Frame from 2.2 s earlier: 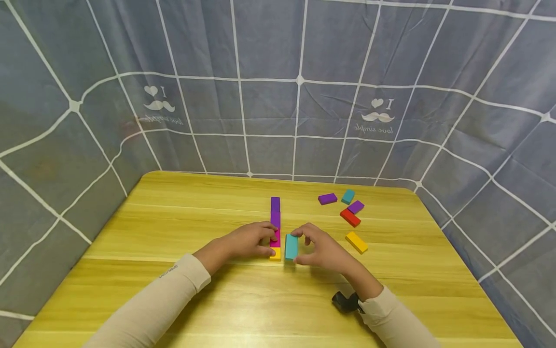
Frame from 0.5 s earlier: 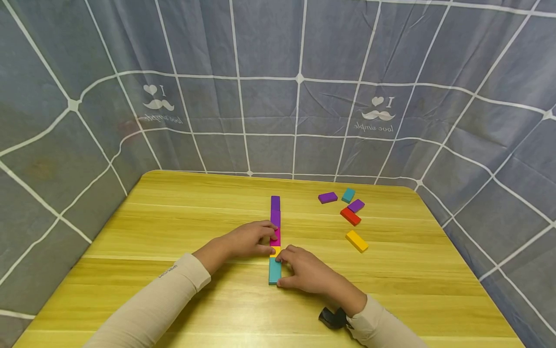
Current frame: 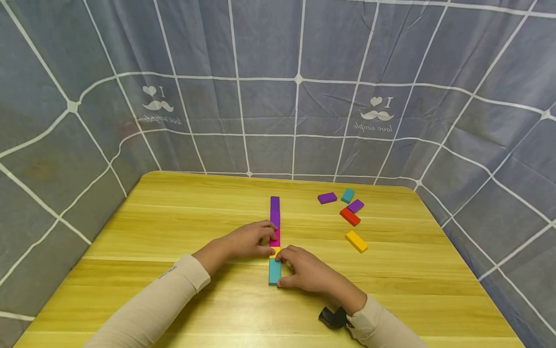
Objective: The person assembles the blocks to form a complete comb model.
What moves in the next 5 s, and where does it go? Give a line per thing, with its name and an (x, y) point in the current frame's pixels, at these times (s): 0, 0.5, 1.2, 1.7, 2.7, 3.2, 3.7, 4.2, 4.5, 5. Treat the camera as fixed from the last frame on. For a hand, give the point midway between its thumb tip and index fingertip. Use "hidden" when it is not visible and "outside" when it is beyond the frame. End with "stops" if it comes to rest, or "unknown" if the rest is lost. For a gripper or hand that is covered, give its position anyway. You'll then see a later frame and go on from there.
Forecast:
purple block: (327, 198) (327, 198) (327, 198) (327, 198) (324, 199) (323, 200) (322, 200) (319, 198) (315, 201) (307, 217)
left hand: (272, 248) (273, 247) (271, 260) stops
right hand: (273, 274) (278, 263) (306, 216) (323, 197) (323, 197) (320, 200) (321, 201) (317, 199) (314, 203) (305, 219)

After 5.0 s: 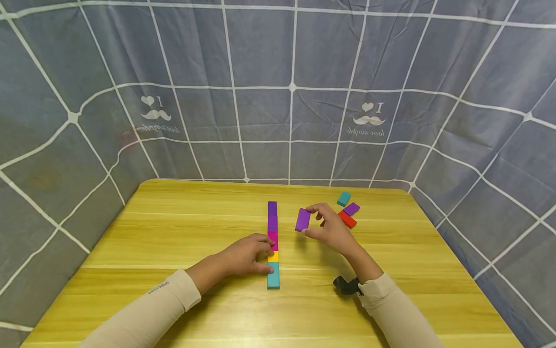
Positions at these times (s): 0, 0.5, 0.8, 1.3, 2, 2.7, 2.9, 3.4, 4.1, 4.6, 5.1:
purple block: (303, 219) (294, 241) (289, 256) (284, 273) (279, 292) (278, 307) (279, 306) (276, 302) stops
left hand: (270, 265) (270, 265) (270, 265) (270, 265) (269, 264) (270, 264) (270, 264) (270, 264) (270, 264) (271, 263) (272, 244)
right hand: (301, 222) (292, 243) (287, 258) (281, 275) (275, 293) (274, 309) (275, 307) (274, 306) (272, 304) (286, 277) (318, 228)

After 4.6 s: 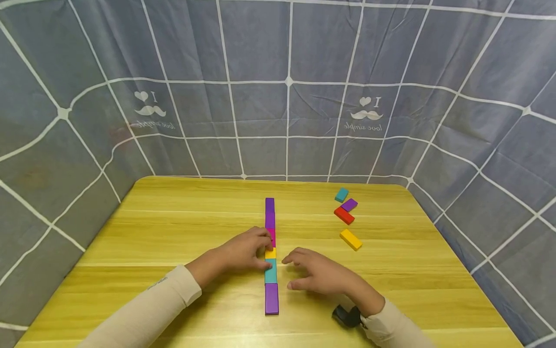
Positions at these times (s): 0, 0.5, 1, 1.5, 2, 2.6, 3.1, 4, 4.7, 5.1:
teal block: (341, 195) (341, 195) (341, 195) (341, 195) (340, 193) (341, 194) (337, 197) (334, 200) stops
left hand: (268, 260) (269, 241) (266, 227) stops
right hand: (283, 274) (315, 225) (334, 205) (339, 196) (340, 191) (340, 192) (336, 194) (334, 198) stops

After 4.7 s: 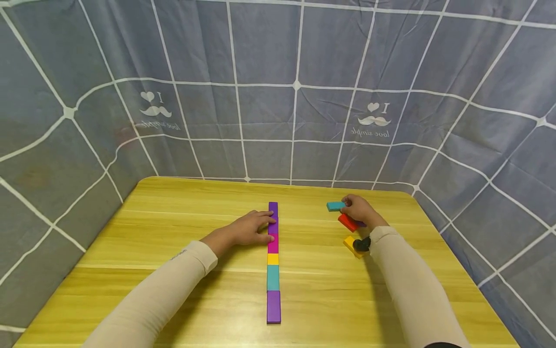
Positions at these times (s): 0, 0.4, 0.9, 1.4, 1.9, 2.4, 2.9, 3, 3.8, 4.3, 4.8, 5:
teal block: (336, 206) (335, 205) (334, 204) (322, 199) (303, 201) (290, 205) (289, 208) stops
right hand: (339, 205) (339, 205) (338, 205) (326, 200) (306, 203) (294, 206) (292, 208) (292, 208) (291, 207) (314, 200) (348, 203) (355, 206)

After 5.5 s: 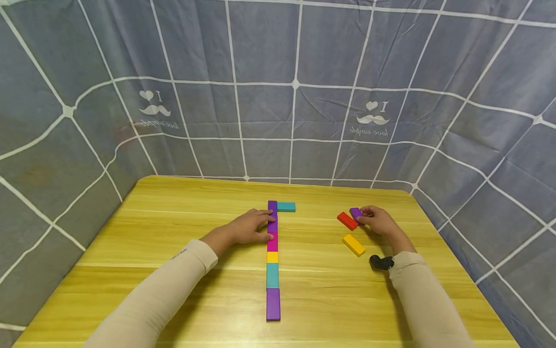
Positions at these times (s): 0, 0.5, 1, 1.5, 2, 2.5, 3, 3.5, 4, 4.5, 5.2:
purple block: (358, 216) (357, 214) (357, 215) (358, 215) (354, 206) (332, 205) (312, 206) (295, 216) (293, 218) (288, 219) (288, 218)
right hand: (357, 215) (357, 215) (357, 216) (357, 217) (353, 208) (331, 206) (312, 207) (294, 216) stops

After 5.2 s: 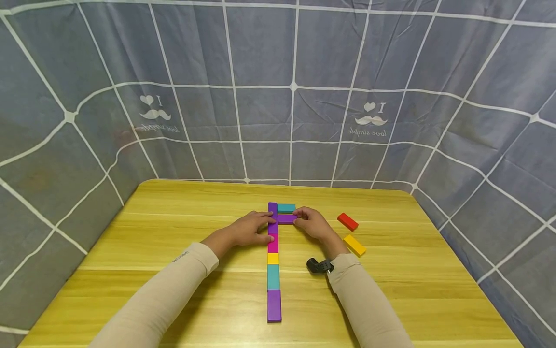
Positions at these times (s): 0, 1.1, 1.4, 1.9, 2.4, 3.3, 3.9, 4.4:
red block: (347, 221) (347, 221) (347, 221) (347, 221) (347, 221) (347, 219) (330, 214) (310, 223)
right hand: (291, 219) (296, 214) (316, 210) (346, 213) (346, 220) (346, 220) (330, 216) (309, 224)

